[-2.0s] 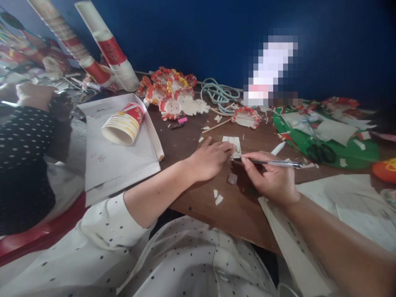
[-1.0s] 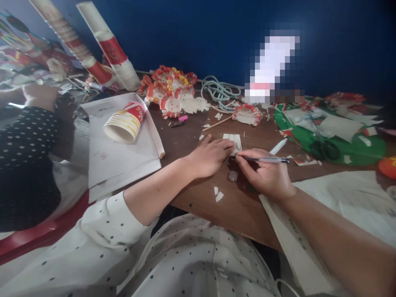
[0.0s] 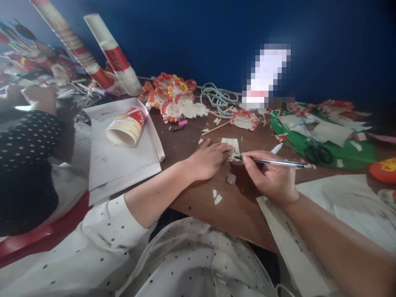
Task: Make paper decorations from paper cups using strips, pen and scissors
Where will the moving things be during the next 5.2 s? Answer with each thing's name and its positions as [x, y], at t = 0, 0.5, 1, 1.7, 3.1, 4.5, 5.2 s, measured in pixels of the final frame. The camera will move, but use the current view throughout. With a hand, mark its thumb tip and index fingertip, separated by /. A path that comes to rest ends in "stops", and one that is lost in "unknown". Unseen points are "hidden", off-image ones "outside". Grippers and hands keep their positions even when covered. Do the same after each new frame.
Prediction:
black and silver pen: [271, 162] [257, 172] [248, 175] [246, 175] [261, 159] [254, 161] [255, 162]
left hand: [219, 159]/[235, 156] [219, 160]/[235, 156] [221, 158]/[233, 158] [215, 144]/[231, 146] [217, 151]/[233, 152] stops
right hand: [245, 159]/[241, 156] [244, 162]/[237, 155] [238, 166]/[231, 167] [238, 166]/[231, 162] [239, 159]/[234, 154] [235, 160]/[230, 158] [235, 162]/[229, 160]

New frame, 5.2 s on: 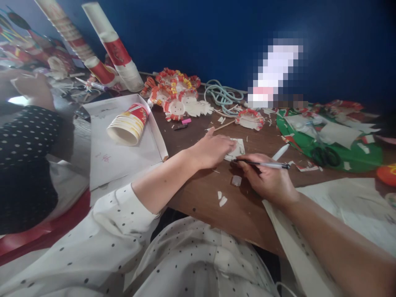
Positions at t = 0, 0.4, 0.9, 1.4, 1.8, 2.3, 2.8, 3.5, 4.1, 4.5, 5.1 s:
black and silver pen: [262, 163] [263, 163] [264, 163] [274, 161] [267, 161] [264, 161] [264, 161] [264, 161] [268, 161] [263, 162] [263, 161]
right hand: [241, 163]/[235, 161] [242, 163]/[236, 161] [242, 163]/[236, 161] [248, 160]/[242, 155] [244, 160]/[238, 157] [242, 160]/[237, 157] [242, 159]/[237, 157] [242, 160]/[237, 158] [245, 159]/[239, 156] [241, 159]/[236, 156] [241, 159]/[236, 156]

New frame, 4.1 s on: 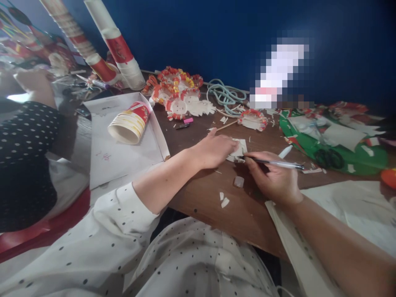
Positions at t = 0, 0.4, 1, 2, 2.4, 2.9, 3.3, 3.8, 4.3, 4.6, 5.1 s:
black and silver pen: [272, 162] [267, 163] [267, 162] [270, 161] [269, 160] [267, 161] [265, 160] [262, 161] [261, 166] [259, 161] [260, 163]
left hand: [227, 150]/[240, 154] [226, 151]/[239, 155] [227, 151]/[240, 154] [224, 152]/[239, 153] [220, 154]/[241, 150] [221, 156]/[241, 151] [221, 156]/[242, 151] [222, 156]/[241, 151] [222, 155]/[241, 152] [218, 152]/[238, 149] [230, 168]/[232, 162]

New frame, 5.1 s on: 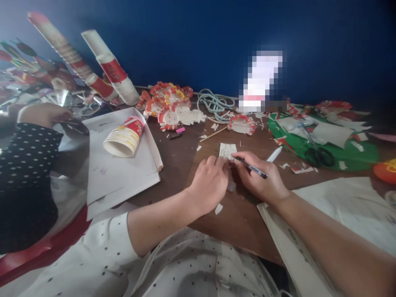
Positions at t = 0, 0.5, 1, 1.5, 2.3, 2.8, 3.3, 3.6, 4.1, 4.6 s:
black and silver pen: [250, 167] [262, 159] [273, 147] [250, 155] [249, 152] stops
right hand: [237, 162]/[233, 156] [241, 156]/[236, 152] [249, 142]/[245, 139] [233, 156]/[228, 154] [231, 155]/[227, 156] [232, 154]/[227, 156] [233, 152]/[229, 153] [233, 151]/[229, 152] stops

